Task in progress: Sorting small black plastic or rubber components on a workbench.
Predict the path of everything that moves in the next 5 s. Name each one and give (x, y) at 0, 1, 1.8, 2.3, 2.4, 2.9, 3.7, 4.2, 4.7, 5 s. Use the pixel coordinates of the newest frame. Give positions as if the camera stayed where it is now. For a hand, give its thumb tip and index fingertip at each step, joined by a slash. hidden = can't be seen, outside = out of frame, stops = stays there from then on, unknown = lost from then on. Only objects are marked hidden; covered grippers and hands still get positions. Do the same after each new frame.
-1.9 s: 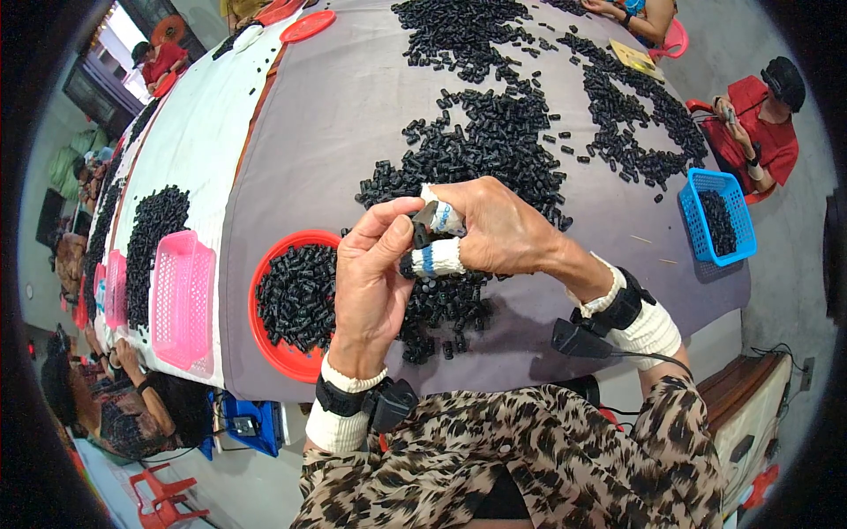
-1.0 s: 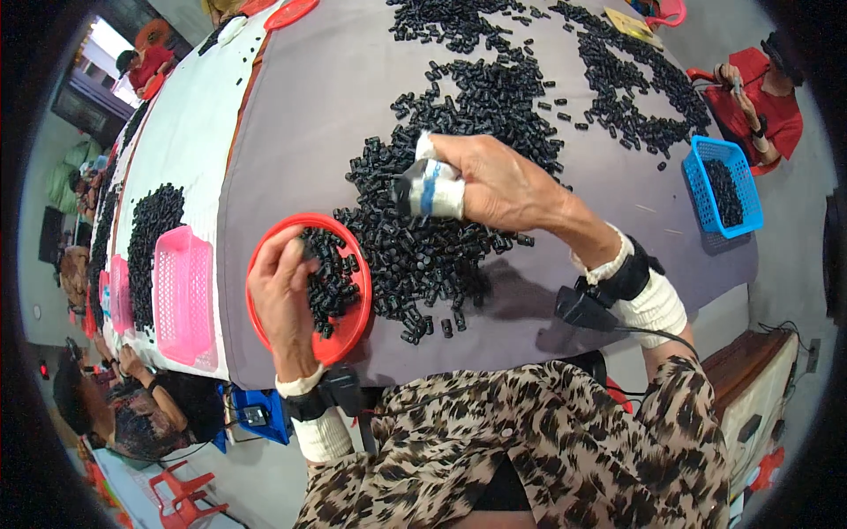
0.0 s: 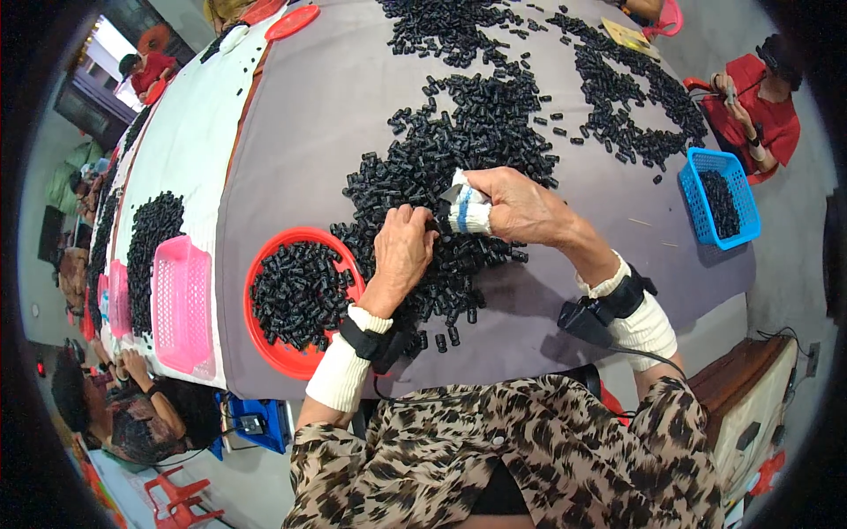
small metal trimming blade: (449, 194) (453, 206) (426, 204) (426, 202) (427, 194) (412, 176) (393, 208) (390, 216) (390, 227) (394, 207)
small black cylindrical part: hidden (420, 233) (385, 222) (382, 228) (382, 225) (369, 229) (376, 228) (380, 235) (383, 235) (375, 231)
left hand: (428, 232)/(425, 221) (419, 236)/(413, 225) (378, 226)/(380, 204) (365, 235)/(368, 205) (367, 235)/(372, 207) (366, 239)/(374, 196) (351, 226)/(370, 197) (356, 228)/(375, 199) (365, 226)/(379, 202) (353, 225)/(373, 198)
right hand: (460, 218)/(468, 215) (462, 227)/(466, 227) (423, 237)/(431, 227) (405, 241)/(413, 216) (405, 236)/(413, 212) (393, 226)/(410, 204) (384, 260)/(403, 226) stops

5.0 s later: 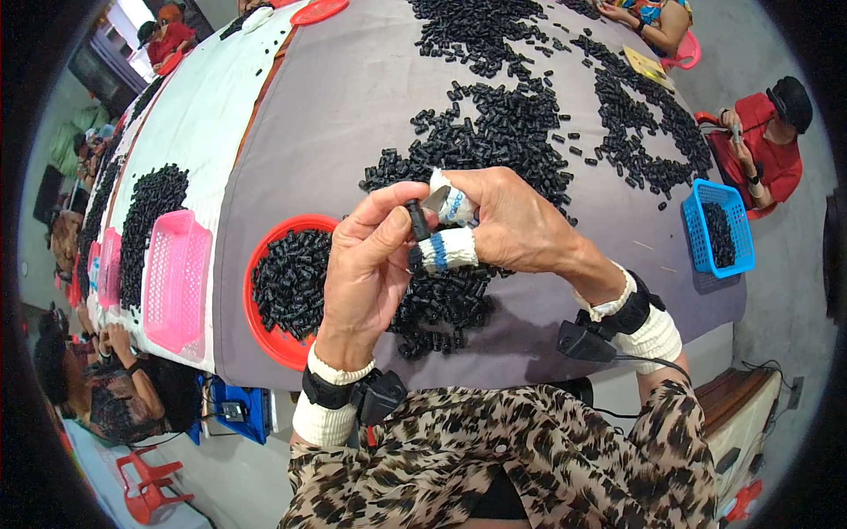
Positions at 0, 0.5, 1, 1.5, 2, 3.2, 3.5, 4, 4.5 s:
small metal trimming blade: (435, 200) (440, 197) (435, 196) (440, 191) (435, 194) (421, 213) stops
left hand: (397, 212)/(418, 188) (415, 216)/(424, 188) (399, 204)/(412, 181) (406, 213)/(410, 185) (397, 220)/(407, 186) (397, 221)/(411, 192) (398, 223)/(411, 194) (397, 220)/(411, 193) (405, 221)/(418, 197)
right hand: (424, 252)/(440, 223) (430, 246)/(447, 214) (427, 239)/(448, 208) (428, 234)/(453, 204) (432, 239)/(453, 210) (427, 248)/(450, 229) (434, 246)/(444, 233) (426, 254)/(450, 230) (427, 261)/(445, 232)

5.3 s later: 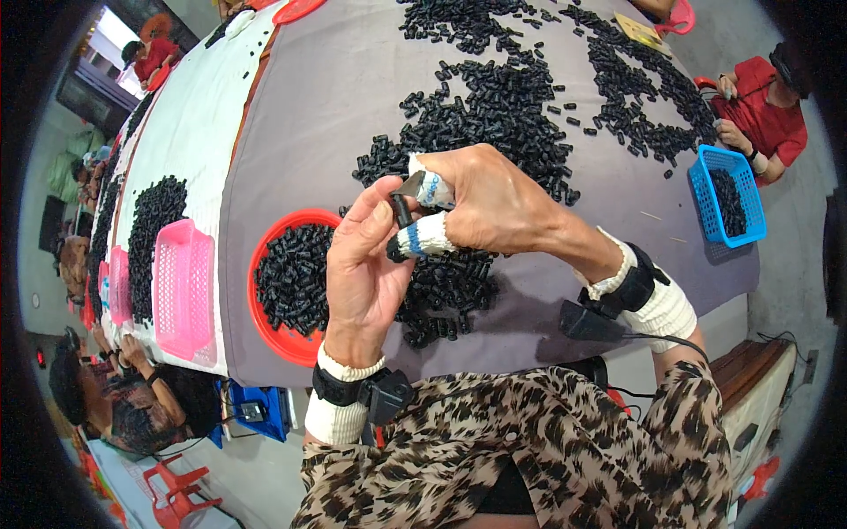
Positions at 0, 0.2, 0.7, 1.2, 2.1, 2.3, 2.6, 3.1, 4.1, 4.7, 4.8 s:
small metal trimming blade: (412, 185) (411, 190) (416, 183) (408, 197) (404, 200) (404, 202) (401, 212) (424, 163) (443, 165) (419, 174) (421, 174)
small black cylindrical part: hidden hidden hidden hidden hidden hidden hidden hidden (411, 205) (367, 201) (368, 201)
right hand: (415, 229)/(431, 208) (421, 230)/(437, 206) (414, 235)/(432, 202) (414, 246)/(430, 214) (411, 239)/(430, 213) (409, 244)/(432, 216) (421, 237)/(423, 221) (449, 180)/(443, 175) (439, 191)/(448, 187) (403, 222)/(405, 195) (402, 223)/(405, 194)

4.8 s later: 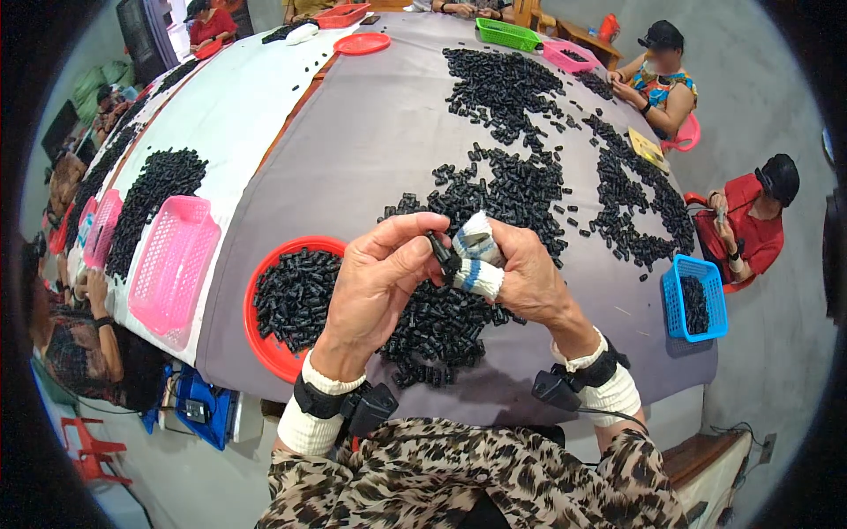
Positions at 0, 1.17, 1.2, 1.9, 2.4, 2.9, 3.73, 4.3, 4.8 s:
small metal trimming blade: (475, 239) (456, 239) (457, 240) (455, 250) (453, 261) (460, 252) (463, 251) (459, 243) (459, 239)
small black cylindrical part: (438, 247) (447, 255) (447, 256) (449, 265) (448, 271) (458, 268) (453, 261) (450, 261) (446, 258)
left hand: (422, 240)/(440, 220) (429, 236)/(449, 220) (429, 237)/(449, 222) (437, 245)/(453, 232) (442, 251)/(454, 238) (445, 250)/(462, 237) (441, 247)/(459, 237) (449, 250)/(453, 231) (439, 245)/(448, 228)
right hand: (453, 272)/(456, 251) (446, 282)/(466, 258) (446, 283)/(465, 258) (445, 287)/(461, 267) (454, 289)/(462, 274) (452, 293)/(461, 262) (450, 290)/(461, 266) (455, 278)/(473, 263) (452, 276)/(468, 257)

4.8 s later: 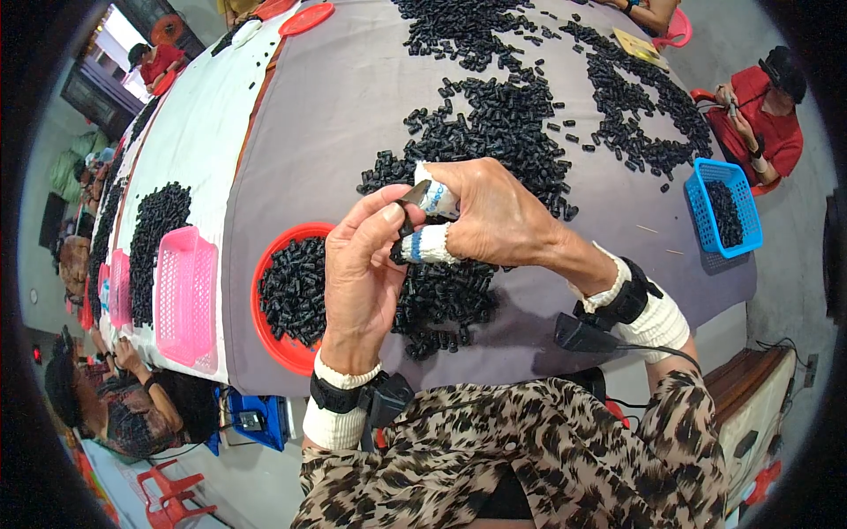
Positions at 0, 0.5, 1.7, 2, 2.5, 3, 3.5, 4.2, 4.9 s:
small metal trimming blade: (416, 194) (409, 194) (454, 176) (485, 183) (435, 208) (419, 208) (413, 206) (399, 198) (394, 213)
small black cylindrical part: hidden hidden hidden hidden (400, 236) (385, 231) (402, 225) (377, 222) (393, 235)
left hand: (389, 208)/(400, 185) (374, 220)/(387, 190) (422, 261)/(414, 250) (462, 259)/(451, 248) (392, 238)/(397, 219) (365, 236)/(379, 204) (382, 220)/(391, 200) (359, 223)/(371, 192) (369, 224)/(385, 198)
right hand: (415, 239)/(434, 211) (410, 240)/(428, 211) (461, 200)/(473, 200) (492, 208)/(497, 207) (422, 250)/(435, 224) (398, 257)/(411, 222) (401, 248)/(423, 214) (396, 246)/(419, 209) (407, 255)/(422, 226)

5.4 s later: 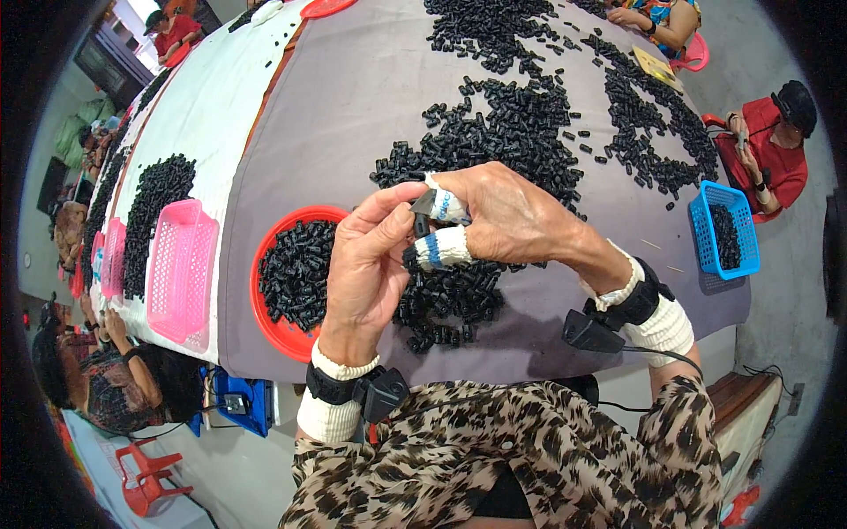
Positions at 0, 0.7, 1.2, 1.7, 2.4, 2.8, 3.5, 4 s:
small metal trimming blade: (423, 204) (434, 204) (433, 204) (432, 216) (437, 193) (438, 192) (426, 208) (423, 222)
left hand: (399, 208)/(418, 186) (409, 205)/(424, 183) (410, 212)/(425, 188) (413, 210)/(425, 188) (423, 206)/(425, 185) (406, 201)/(424, 185) (406, 208)/(420, 189) (401, 212)/(413, 196)

